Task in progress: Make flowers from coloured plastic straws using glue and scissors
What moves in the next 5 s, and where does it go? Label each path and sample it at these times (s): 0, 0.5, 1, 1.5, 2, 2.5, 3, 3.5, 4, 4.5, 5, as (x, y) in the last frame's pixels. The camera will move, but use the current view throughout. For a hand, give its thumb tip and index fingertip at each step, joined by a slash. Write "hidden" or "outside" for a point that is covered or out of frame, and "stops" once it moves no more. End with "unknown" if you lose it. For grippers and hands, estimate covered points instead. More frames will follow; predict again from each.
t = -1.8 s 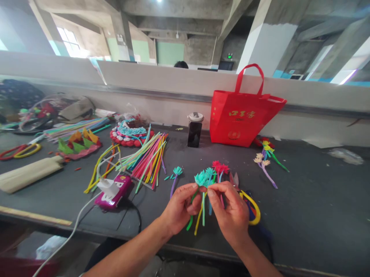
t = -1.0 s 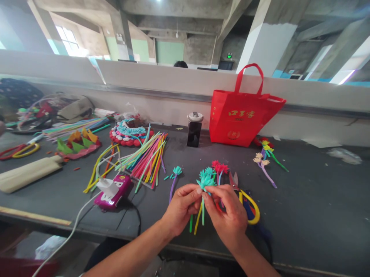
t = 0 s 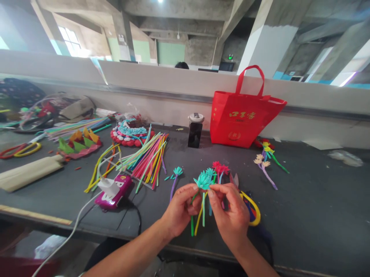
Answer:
turquoise straw flower with green stem: (203, 184) (204, 185) (204, 184) (202, 183) (200, 181) (189, 177) (198, 166) (206, 156) (207, 160) (206, 163) (205, 162)
left hand: (199, 187)/(194, 199) (199, 187)/(194, 199) (201, 188)/(196, 199) (201, 187)/(197, 197) (198, 185)/(194, 198) (194, 182)/(204, 186) (199, 170)/(206, 176) (212, 166)/(213, 165) (212, 171)/(213, 170) (208, 172)/(210, 173) (206, 169)/(210, 173)
right hand: (212, 192)/(209, 191) (208, 193)/(207, 195) (208, 193)/(207, 194) (206, 194)/(203, 191) (206, 193)/(203, 191) (207, 194)/(203, 190) (202, 192)/(202, 178) (211, 168)/(213, 158) (211, 169)/(208, 166) (214, 171)/(209, 175) (218, 169)/(211, 170)

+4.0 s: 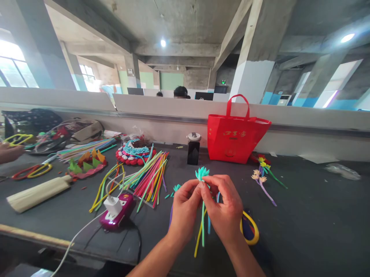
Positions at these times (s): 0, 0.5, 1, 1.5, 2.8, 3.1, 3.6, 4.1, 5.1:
turquoise straw flower with green stem: (202, 176) (200, 179) (200, 178) (203, 180) (196, 181) (200, 185) (199, 187) (186, 190) (186, 186)
scissors with red and yellow handles: (246, 217) (246, 217) (246, 217) (246, 217) (246, 217) (246, 217) (246, 217) (246, 217) (232, 209)
left hand: (206, 186)/(208, 185) (203, 187)/(205, 188) (201, 185)/(205, 188) (205, 188)/(208, 190) (194, 185)/(199, 196) (197, 189)/(194, 201) (197, 189)/(201, 193) (191, 198)/(200, 193) (190, 194)/(199, 197)
right hand: (205, 184)/(202, 182) (207, 185)/(203, 189) (210, 184)/(204, 184) (210, 184)/(207, 190) (212, 185)/(209, 185) (211, 185)/(209, 181) (207, 183)/(205, 184) (207, 185)/(204, 184) (231, 214)/(233, 208)

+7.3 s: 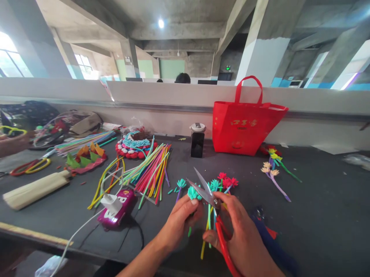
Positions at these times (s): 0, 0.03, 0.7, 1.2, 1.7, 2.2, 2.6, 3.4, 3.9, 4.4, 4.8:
scissors with red and yellow handles: (216, 206) (216, 206) (217, 207) (221, 207) (233, 202) (227, 204) (224, 204) (218, 205) stops
left hand: (197, 200)/(196, 215) (197, 200)/(196, 215) (198, 202)/(196, 215) (196, 202)/(199, 208) (194, 194)/(197, 200) (192, 194)/(198, 202) (192, 193)/(197, 204) (192, 193)/(192, 208) (192, 190)/(194, 201) (195, 192)/(197, 203) (196, 193)/(197, 203)
right hand: (208, 226)/(213, 195) (208, 226)/(213, 196) (210, 224)/(214, 198) (213, 221)/(218, 200) (223, 207)/(228, 192) (218, 211)/(222, 194) (214, 212)/(219, 194) (209, 219)/(215, 197) (209, 218)/(214, 197) (212, 217)/(216, 197) (212, 216)/(216, 197)

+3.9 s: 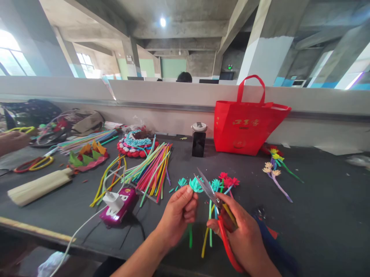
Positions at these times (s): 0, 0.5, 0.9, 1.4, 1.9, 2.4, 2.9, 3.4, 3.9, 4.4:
turquoise straw flower with green stem: (195, 187) (197, 189) (198, 189) (198, 190) (199, 189) (197, 187) (199, 192) (197, 192) (198, 192) (199, 194)
scissors with red and yellow handles: (219, 205) (219, 204) (220, 204) (221, 206) (230, 202) (227, 202) (221, 205) stops
left hand: (194, 189)/(195, 200) (197, 191)/(198, 202) (197, 192)/(199, 202) (198, 193)/(199, 204) (198, 193)/(199, 202) (199, 194)/(195, 197) (202, 200)/(198, 200) (201, 198)/(197, 199) (202, 200)/(197, 199) (204, 202)/(198, 200)
right hand: (210, 217)/(215, 196) (213, 216)/(217, 196) (214, 215)/(218, 196) (215, 216)/(220, 199) (219, 213)/(228, 196) (218, 211)/(226, 194) (211, 218)/(220, 197) (215, 216)/(219, 197) (211, 220)/(218, 198) (211, 220)/(217, 199)

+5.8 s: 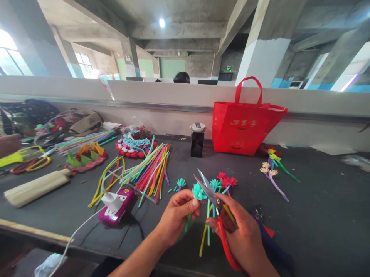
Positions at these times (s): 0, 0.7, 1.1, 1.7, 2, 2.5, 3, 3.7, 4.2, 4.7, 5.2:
scissors with red and yellow handles: (218, 205) (218, 206) (219, 209) (229, 205) (223, 206) (218, 208) stops
left hand: (200, 201)/(199, 203) (201, 202)/(200, 206) (201, 204)/(199, 206) (199, 199)/(200, 203) (195, 196)/(195, 205) (193, 197)/(189, 210) (196, 200)/(193, 213) stops
right hand: (213, 215)/(216, 197) (211, 217)/(216, 198) (209, 223)/(215, 201) (219, 208)/(224, 194) (214, 214)/(218, 198) (211, 219)/(214, 200) stops

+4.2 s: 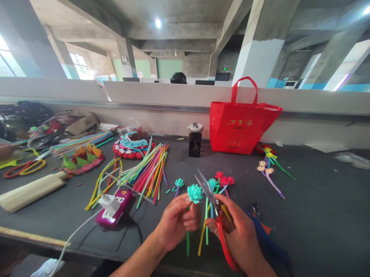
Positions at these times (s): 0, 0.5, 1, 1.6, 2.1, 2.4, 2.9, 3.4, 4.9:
scissors with red and yellow handles: (217, 207) (214, 208) (215, 207) (214, 208) (215, 212) (214, 212) (214, 210) (216, 214) (250, 196)
left hand: (194, 201)/(191, 214) (195, 203)/(192, 214) (194, 201)/(191, 214) (195, 204)/(192, 215) (196, 205)/(193, 217) (195, 205)/(192, 218) (196, 205)/(192, 217) (198, 208)/(194, 219) (200, 203)/(195, 205)
right hand: (211, 215)/(214, 199) (209, 217)/(212, 200) (208, 217)/(212, 199) (207, 218)/(210, 200) (208, 220)/(212, 203) (207, 221)/(210, 203) (207, 219)/(212, 201) (209, 221)/(212, 204) (240, 191)/(241, 184)

